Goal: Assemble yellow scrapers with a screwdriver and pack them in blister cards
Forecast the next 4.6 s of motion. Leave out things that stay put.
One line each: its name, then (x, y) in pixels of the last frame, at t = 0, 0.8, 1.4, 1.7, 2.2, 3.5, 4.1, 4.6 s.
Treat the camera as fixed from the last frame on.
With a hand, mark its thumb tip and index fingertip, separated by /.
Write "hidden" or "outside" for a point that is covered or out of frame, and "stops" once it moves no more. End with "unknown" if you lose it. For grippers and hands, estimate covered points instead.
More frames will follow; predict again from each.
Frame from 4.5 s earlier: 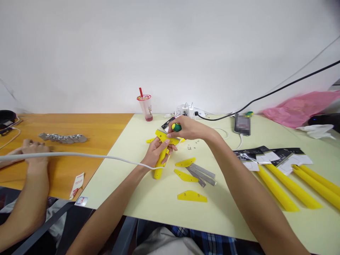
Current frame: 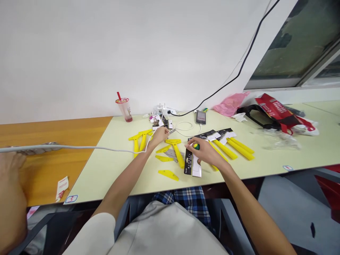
green and yellow screwdriver: (196, 146) (180, 140) (179, 138) (187, 129) (173, 131) hidden hidden hidden
yellow scraper: (178, 152) (174, 144) (172, 140) (171, 142) (174, 141) (176, 144) (177, 147) (177, 147)
black and white blister card: (192, 162) (184, 155) (181, 154) (186, 141) (191, 153) hidden hidden hidden
metal scraper blade: (172, 132) (174, 140) (170, 136) (160, 128) (161, 128) (164, 131) stops
left hand: (170, 134)/(169, 134) (171, 141)/(171, 142) (170, 136)/(166, 137) (160, 131)/(158, 132) (160, 131)/(159, 132) (161, 131)/(161, 133) (164, 133)/(164, 135) (164, 133)/(163, 135)
right hand: (186, 146)/(189, 147) (170, 148)/(180, 145) (171, 142)/(177, 140) (179, 132)/(184, 134) (161, 133)/(167, 137) (167, 134)/(167, 137) (165, 138)/(167, 139) (165, 137)/(168, 139)

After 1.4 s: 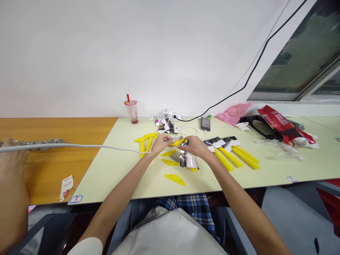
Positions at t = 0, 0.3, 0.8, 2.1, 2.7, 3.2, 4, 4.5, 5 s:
green and yellow screwdriver: (186, 142) (194, 135) (181, 135) hidden hidden hidden (187, 154) (188, 152) (188, 151)
yellow scraper: (179, 145) (179, 146) (182, 145) (184, 149) (185, 151) (186, 151) (189, 147) (189, 146) (187, 144)
black and white blister card: (188, 159) (192, 146) (200, 158) hidden hidden hidden hidden hidden hidden
metal scraper blade: (177, 140) (168, 132) (170, 132) (172, 135) (174, 135) (175, 135) (180, 130) stops
left hand: (177, 140)/(173, 140) (169, 135)/(165, 135) (170, 134)/(167, 135) (170, 135)/(169, 136) (174, 137)/(172, 138) (173, 136)/(171, 138) unknown
right hand: (178, 146)/(183, 145) (187, 136)/(191, 139) (171, 137)/(175, 140) (175, 137)/(175, 141) (174, 142)/(174, 143) (174, 141)/(176, 143) (181, 133)/(182, 139) stops

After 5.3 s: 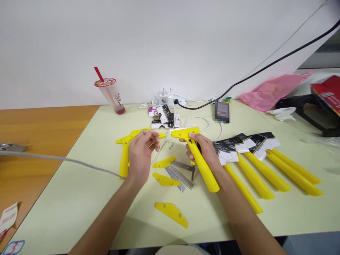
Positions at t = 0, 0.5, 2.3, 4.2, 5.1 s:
left hand: (155, 132)/(160, 137) (170, 144)/(174, 145) (159, 129)/(158, 128) (172, 140)/(170, 141) (174, 142)/(173, 141)

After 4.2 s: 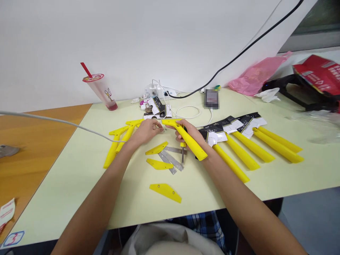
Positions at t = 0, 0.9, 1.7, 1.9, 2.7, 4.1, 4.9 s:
left hand: (164, 129)/(163, 130) (166, 130)/(166, 130) (166, 131)/(164, 131) (166, 131)/(164, 132) (165, 128)/(163, 131) (164, 126)/(160, 128) (163, 132)/(155, 130)

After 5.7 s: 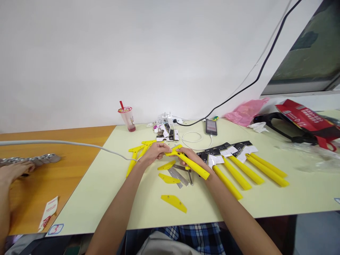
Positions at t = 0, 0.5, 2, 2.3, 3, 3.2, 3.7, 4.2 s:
left hand: (174, 151)/(168, 152) (173, 152)/(167, 151) (176, 156)/(172, 150) (175, 157)/(173, 151) (169, 139)/(162, 145) (164, 142)/(164, 138) (164, 147)/(165, 140) (164, 149)/(167, 143)
right hand: (176, 149)/(177, 153) (176, 149)/(177, 152) (171, 159)/(175, 161) (171, 160)/(176, 162) (176, 148)/(179, 152) (180, 144)/(180, 146) (181, 143)/(178, 145) (178, 145)/(175, 146)

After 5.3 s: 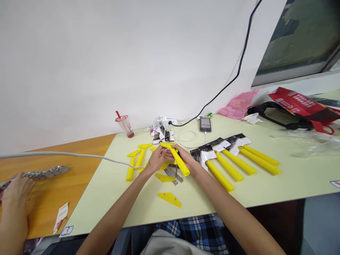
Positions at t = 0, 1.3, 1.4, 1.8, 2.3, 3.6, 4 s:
green and yellow screwdriver: (176, 166) (178, 155) (178, 153) (179, 153) stops
yellow scraper: (178, 159) (176, 159) (177, 160) (179, 162) (175, 162) (172, 159) (171, 159)
left hand: (170, 148)/(169, 148) (169, 151)/(166, 141) (177, 153)/(170, 142) (190, 161)/(178, 145) (189, 161)/(179, 145) (177, 152)/(176, 146) (172, 153)/(175, 141)
right hand: (169, 145)/(165, 144) (171, 146)/(169, 144) (171, 146)/(169, 144) (173, 144)/(173, 144) (173, 143)/(174, 145) (174, 144)/(178, 144) (176, 146)/(181, 146)

